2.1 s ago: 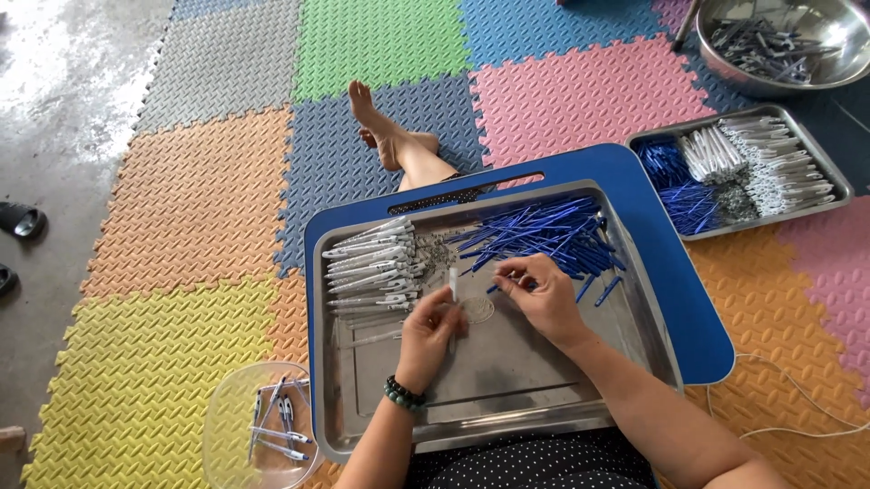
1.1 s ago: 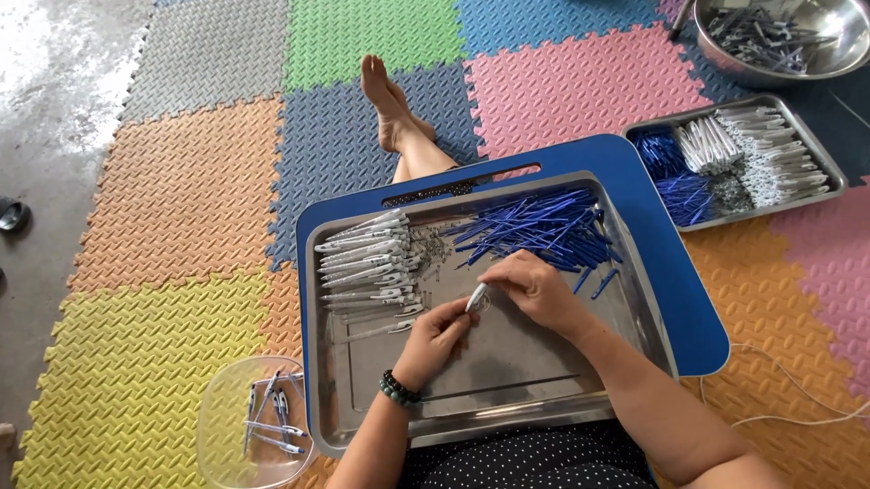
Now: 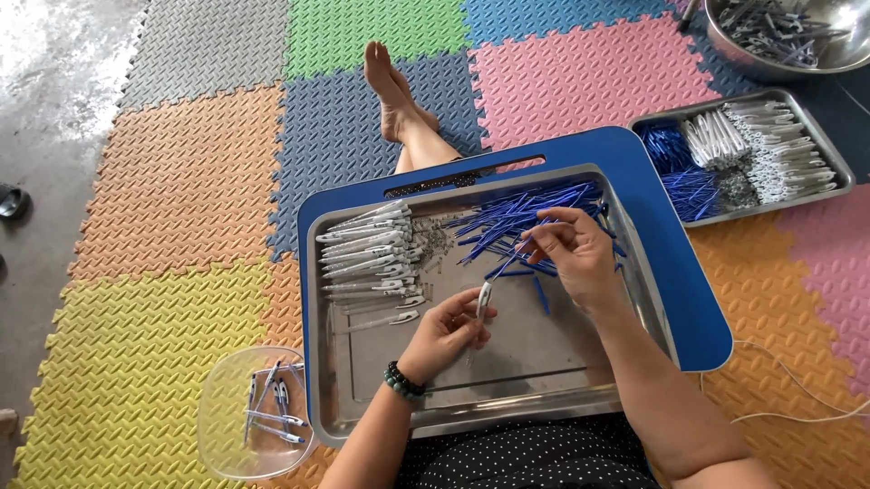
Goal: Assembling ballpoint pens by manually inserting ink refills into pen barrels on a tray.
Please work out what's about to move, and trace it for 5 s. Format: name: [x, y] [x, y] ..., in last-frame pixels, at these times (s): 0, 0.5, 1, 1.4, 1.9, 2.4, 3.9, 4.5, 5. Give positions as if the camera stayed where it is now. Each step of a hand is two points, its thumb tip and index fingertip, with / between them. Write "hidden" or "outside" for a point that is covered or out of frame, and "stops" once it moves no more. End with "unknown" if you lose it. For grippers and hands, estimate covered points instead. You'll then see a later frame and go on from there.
white and clear pen barrel: [483, 304] [474, 299] [467, 296] [469, 298] [470, 294] [479, 297] [481, 288] stops
blue ink refill: [511, 259] [503, 266] [497, 269] [492, 271] [497, 269] [497, 273] hidden hidden hidden
left hand: [478, 323]/[484, 289] [473, 316]/[475, 280] [467, 309]/[465, 276] [468, 312]/[471, 281] [467, 309]/[472, 282] [473, 312]/[479, 289] [468, 308]/[470, 296] stops
right hand: [537, 230]/[542, 214] [507, 259]/[503, 242] [504, 272]/[503, 268] [500, 274]/[493, 269] [508, 263]/[498, 260] [505, 262]/[504, 253] [505, 261]/[506, 274] [504, 265]/[498, 270] [505, 260]/[495, 261]

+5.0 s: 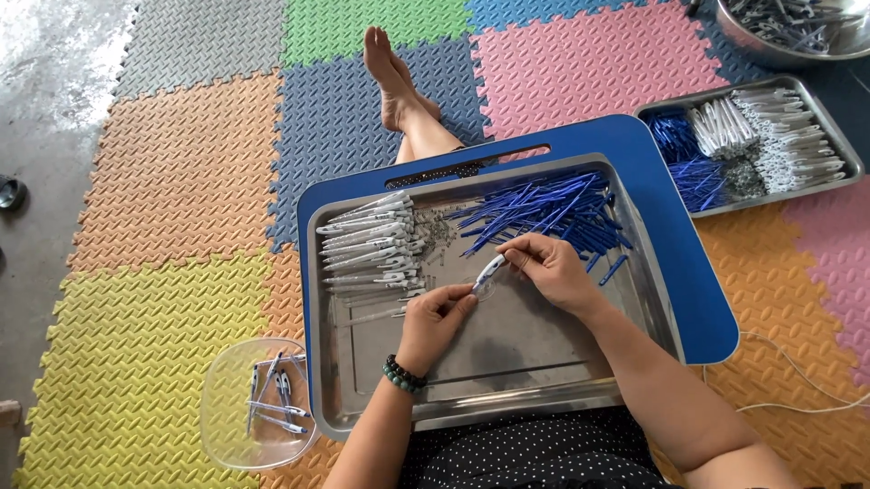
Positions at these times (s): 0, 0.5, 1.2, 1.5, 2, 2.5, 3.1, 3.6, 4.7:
white and clear pen barrel: [484, 278] [433, 279] hidden hidden hidden hidden hidden hidden hidden
white and clear pen barrel: [381, 315] [381, 315] [381, 315] [422, 308] [490, 297] [484, 300] [485, 302] [474, 303] [467, 299]
left hand: [472, 301]/[471, 290] [409, 305]/[416, 289] [351, 328]/[351, 320] [410, 323]/[411, 306] [486, 304]/[487, 282] [479, 312]/[480, 291] [476, 312]/[482, 291] [465, 303]/[464, 269] [467, 297]/[460, 266]
right hand: [509, 252]/[498, 252] [496, 266]/[482, 259] [480, 295]/[479, 292] [505, 277]/[482, 262] [488, 280]/[487, 262] [484, 288]/[482, 283] [486, 290]/[481, 286] [537, 237]/[526, 224] [521, 247]/[518, 246]

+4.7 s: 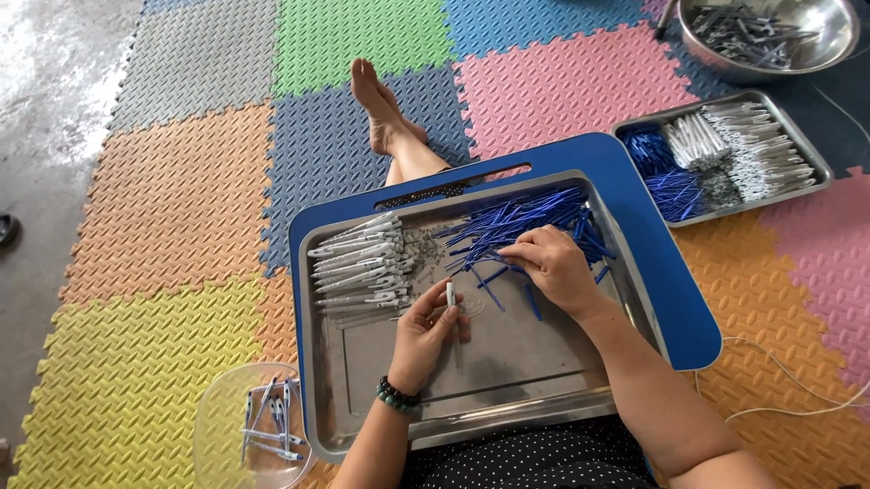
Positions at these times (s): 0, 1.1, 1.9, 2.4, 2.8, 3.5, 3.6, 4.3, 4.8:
white and clear pen barrel: [453, 310] [471, 312] [451, 308] [465, 314] [472, 319] [473, 306] [474, 297] stops
blue ink refill: [500, 258] [483, 285] [491, 251] [485, 270] [486, 281] hidden hidden hidden hidden
left hand: [456, 309]/[448, 278] [471, 321]/[473, 292] [452, 306]/[436, 267] [468, 319]/[458, 275] [474, 330]/[470, 286] [469, 318]/[472, 297] [465, 316]/[469, 300] [467, 315]/[469, 304] [463, 316]/[469, 308]
right hand: [506, 258]/[503, 257] [495, 273]/[475, 269] [503, 261]/[501, 243] [498, 261]/[494, 261] [495, 265]/[489, 265] [485, 278]/[487, 283] [489, 269]/[489, 273] [490, 268]/[487, 278] [491, 276]/[484, 276]

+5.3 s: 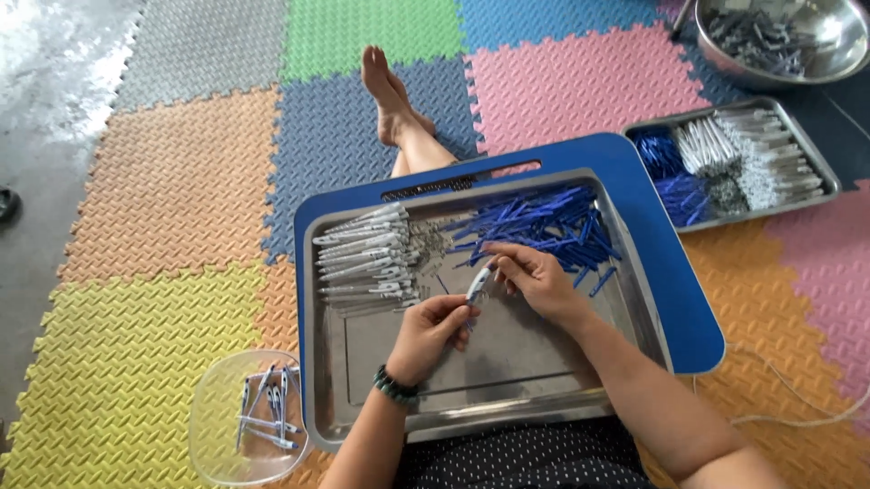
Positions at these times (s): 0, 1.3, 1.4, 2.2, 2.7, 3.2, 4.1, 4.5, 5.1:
white and clear pen barrel: hidden hidden hidden [463, 283] [475, 302] [418, 276] [469, 316] [471, 314] [459, 307]
left hand: [461, 311]/[465, 301] [383, 308]/[387, 294] [386, 309]/[389, 298] [468, 292]/[461, 263] [478, 317]/[477, 287] [423, 285]/[411, 251] [473, 322]/[475, 287] [475, 325]/[478, 292] [462, 306]/[457, 268]
right hand: [501, 261]/[489, 249] [468, 287]/[466, 274] [482, 273]/[476, 259] [491, 285]/[485, 267] [484, 285]/[484, 275] [478, 304]/[466, 311] [508, 261]/[520, 228] [515, 255]/[528, 228] [499, 267]/[492, 255]

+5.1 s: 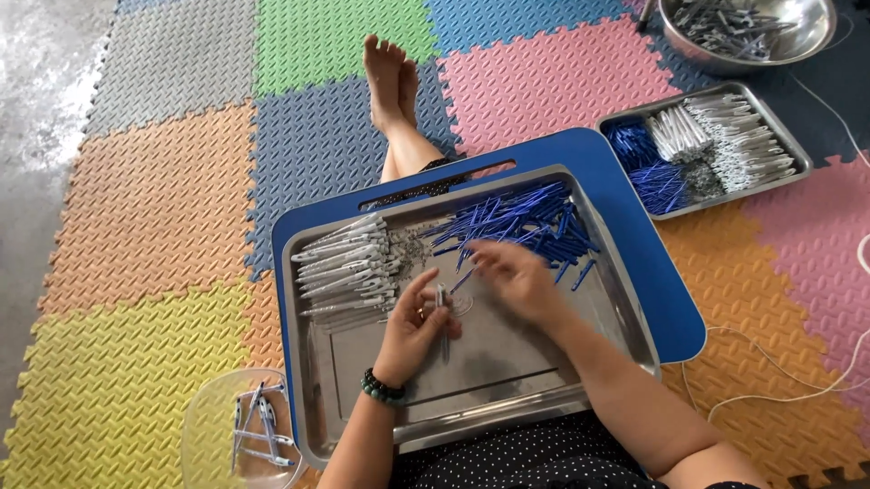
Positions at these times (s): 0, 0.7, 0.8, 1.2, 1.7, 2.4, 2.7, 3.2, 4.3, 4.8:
white and clear pen barrel: [442, 310] [449, 298] [453, 300] [456, 302] [459, 299] [460, 294] [465, 287] [463, 288] hidden hidden
left hand: [445, 308]/[438, 271] [448, 310]/[449, 283] [453, 312]/[454, 284] [458, 315]/[460, 290] [458, 314]/[460, 293] [456, 309]/[459, 293] [448, 310]/[456, 297] [449, 309]/[456, 298] [232, 424]/[219, 419] [355, 316]/[356, 301]
right hand: [478, 267]/[470, 256] [485, 273]/[482, 251] [481, 266]/[481, 238] [479, 262]/[480, 242] [478, 268]/[479, 255] [476, 270]/[478, 261] [484, 259]/[482, 256] [479, 268]/[474, 268] [431, 288]/[431, 285] [450, 272]/[455, 267]

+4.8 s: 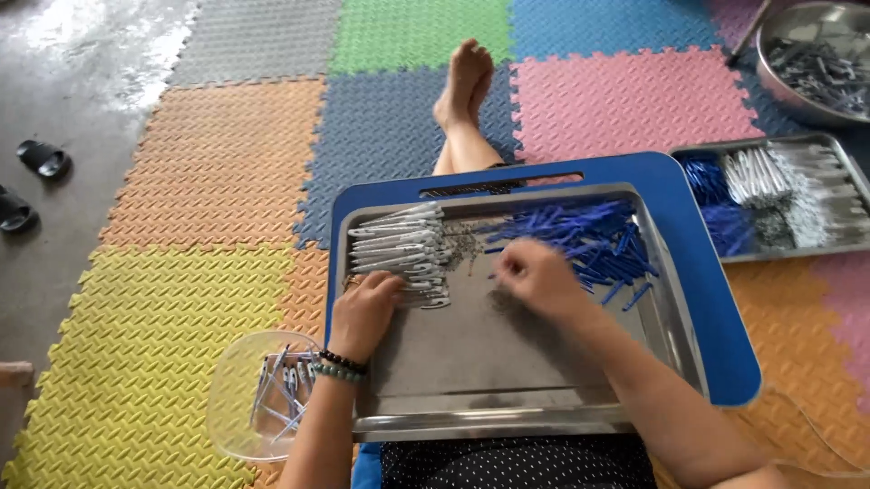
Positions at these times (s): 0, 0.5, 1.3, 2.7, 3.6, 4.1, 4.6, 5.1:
blue ink refill: hidden hidden hidden [546, 256] [532, 261] [530, 279] stops
left hand: [395, 298]/[399, 284] [494, 300]/[498, 289] [502, 315]/[506, 302] [500, 313]/[509, 300] [491, 301]/[499, 288] [494, 303]/[502, 290] [494, 306]/[504, 294] [498, 309]/[509, 298]
right hand: [499, 271]/[505, 268] [529, 269]/[528, 256] [525, 281]/[522, 271] [560, 244]/[581, 210] [539, 272]/[535, 262] stops

